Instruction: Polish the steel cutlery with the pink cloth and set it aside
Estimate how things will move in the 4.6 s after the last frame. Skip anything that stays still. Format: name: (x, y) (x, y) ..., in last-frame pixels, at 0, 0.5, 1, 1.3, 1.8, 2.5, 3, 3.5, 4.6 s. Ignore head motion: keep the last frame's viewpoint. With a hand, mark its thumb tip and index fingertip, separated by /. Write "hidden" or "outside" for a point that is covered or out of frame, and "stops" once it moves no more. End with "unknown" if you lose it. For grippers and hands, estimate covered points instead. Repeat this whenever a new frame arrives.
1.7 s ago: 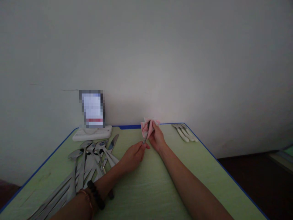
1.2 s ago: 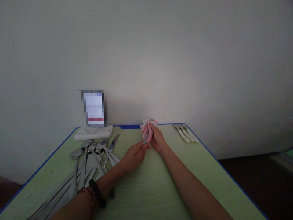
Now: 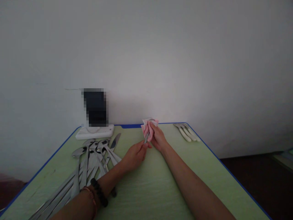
left hand: (148, 142)/(151, 148) (110, 111)/(109, 111) unknown
right hand: (150, 122)/(149, 123) (151, 121)/(151, 123) (149, 121)/(149, 122) (149, 121)/(149, 123) (149, 121)/(149, 123) (147, 127)/(148, 125) (147, 126)/(148, 127) (152, 128)/(149, 123) (152, 121)/(149, 124)

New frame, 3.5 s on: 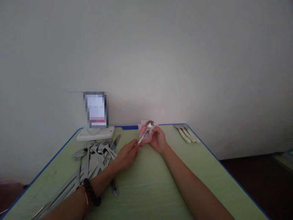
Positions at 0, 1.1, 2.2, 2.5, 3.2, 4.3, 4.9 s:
round steel spoon: (144, 134) (145, 138) (143, 139) (143, 138) (143, 139) (144, 141) (144, 141)
left hand: (139, 143)/(142, 146) (141, 145)/(142, 149) (140, 146)/(142, 150) (140, 146)/(141, 150) (141, 146)/(142, 150) (142, 150)/(143, 151) (143, 150)/(143, 152)
right hand: (152, 129)/(149, 125) (152, 123)/(149, 125) (147, 126)/(147, 126) (147, 126)/(146, 126) (147, 126)/(146, 126) (150, 124)/(148, 125) (149, 124)/(148, 125)

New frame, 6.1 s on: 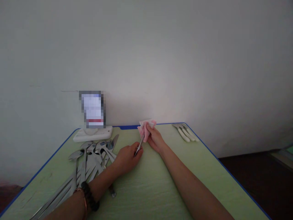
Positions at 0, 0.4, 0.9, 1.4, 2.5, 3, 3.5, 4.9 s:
left hand: (141, 149)/(140, 152) (141, 150)/(139, 153) (141, 150)/(140, 152) (141, 150)/(140, 152) (141, 150)/(139, 153) (141, 150)/(140, 152) (143, 148)/(139, 155) (144, 146)/(136, 159)
right hand: (147, 124)/(145, 125) (146, 132)/(146, 128) (146, 129)/(146, 127) (150, 124)/(147, 126) (144, 127)/(145, 126) (143, 126)/(142, 127) (158, 121)/(152, 123) (148, 122)/(146, 124)

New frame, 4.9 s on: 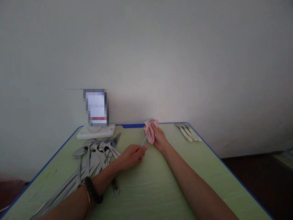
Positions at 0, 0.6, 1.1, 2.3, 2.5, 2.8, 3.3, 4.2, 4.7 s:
left hand: (147, 145)/(140, 157) (146, 145)/(138, 156) (144, 143)/(141, 156) (144, 157)/(139, 165) (145, 153)/(142, 162) (146, 149)/(142, 160) (145, 142)/(144, 154) (145, 151)/(138, 162) (145, 149)/(140, 159)
right hand: (151, 121)/(149, 123) (149, 124)/(149, 122) (156, 120)/(154, 120) (152, 122)/(151, 123) (151, 122)/(149, 123) (151, 121)/(150, 122) (155, 120)/(154, 119) (155, 120)/(153, 121) (150, 122)/(148, 124)

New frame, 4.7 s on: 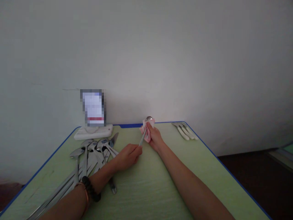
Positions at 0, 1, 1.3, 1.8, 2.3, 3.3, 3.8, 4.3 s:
pink cloth: (147, 130) (144, 133) (146, 130) (153, 128) (149, 129) (141, 133) stops
round steel spoon: (144, 135) (142, 132) (144, 130) (147, 132) (146, 130) (144, 125) stops
left hand: (142, 148)/(136, 159) (141, 142)/(137, 154) (141, 141)/(138, 153) (143, 141)/(141, 152) (141, 141)/(142, 150) (139, 138)/(138, 147) stops
right hand: (147, 121)/(145, 124) (144, 125)/(141, 129) (148, 121)/(144, 124) (153, 121)/(152, 122) (149, 121)/(146, 124) (139, 132)/(139, 134) (139, 134)/(139, 136) (138, 134)/(138, 137)

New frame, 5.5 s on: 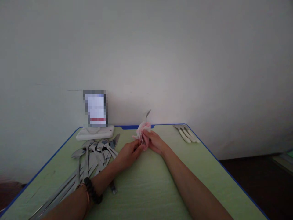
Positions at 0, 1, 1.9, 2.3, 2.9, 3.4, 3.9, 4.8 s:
right hand: (144, 130)/(142, 134) (141, 134)/(139, 139) (143, 131)/(142, 133) (147, 129)/(140, 130) (141, 135)/(140, 140) (142, 132)/(141, 138) (141, 136)/(141, 142) (142, 132)/(139, 138)

